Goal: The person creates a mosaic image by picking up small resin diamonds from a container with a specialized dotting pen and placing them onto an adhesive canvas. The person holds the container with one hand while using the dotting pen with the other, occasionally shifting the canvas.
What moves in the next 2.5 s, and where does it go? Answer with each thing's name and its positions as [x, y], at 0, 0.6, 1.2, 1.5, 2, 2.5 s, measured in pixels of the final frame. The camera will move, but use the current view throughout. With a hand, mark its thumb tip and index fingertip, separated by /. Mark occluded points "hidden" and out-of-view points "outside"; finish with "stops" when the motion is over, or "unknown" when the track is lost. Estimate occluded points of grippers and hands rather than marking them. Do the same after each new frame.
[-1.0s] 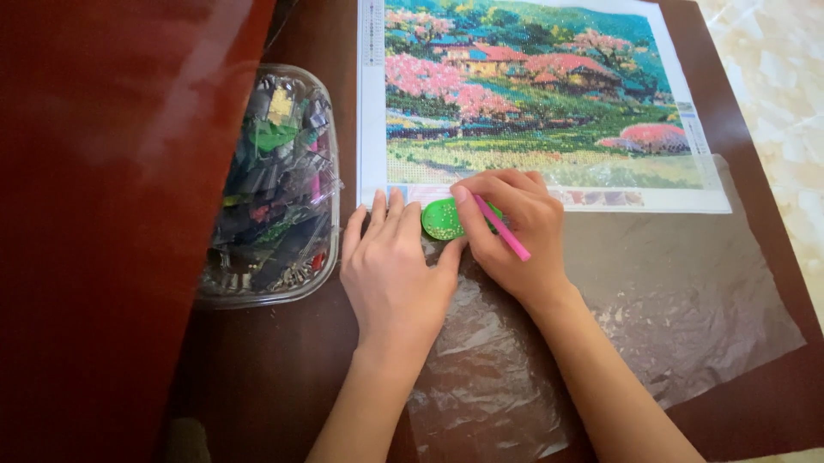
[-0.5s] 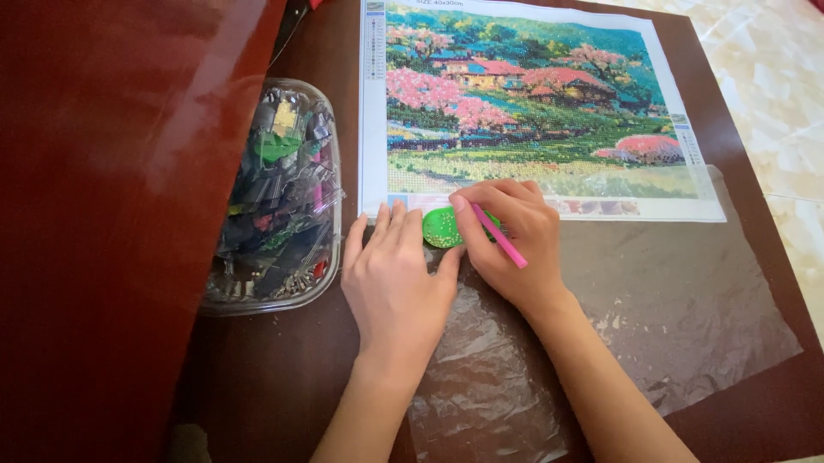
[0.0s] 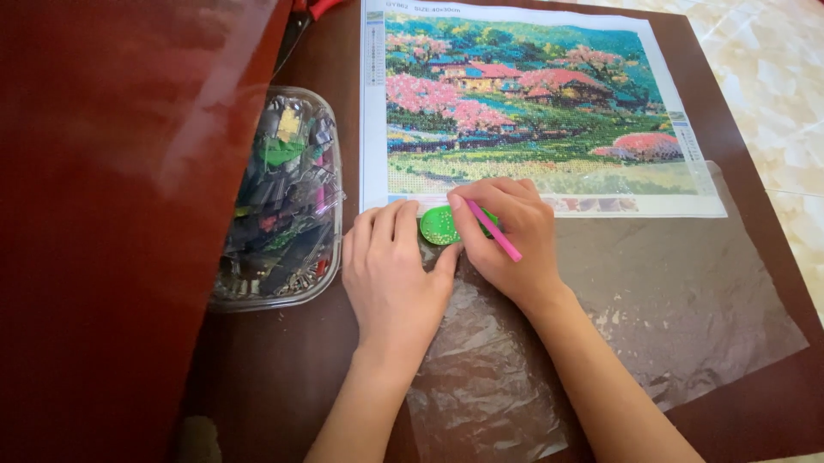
pink dotting pen: [494, 230] [510, 247] [519, 264] stops
green oval diamond tray: [453, 224] [477, 242] [486, 254] [488, 259] [490, 254] [482, 253]
left hand: [461, 253]/[418, 206] [407, 255]/[410, 209] [415, 245]/[416, 250] [416, 264]/[429, 239] [423, 266]/[423, 246] [459, 272]/[437, 224]
right hand: [459, 192]/[451, 206] [474, 249]/[477, 215] [474, 280]/[486, 232] [475, 283]/[489, 233] [475, 277]/[494, 228] [472, 277]/[489, 228]

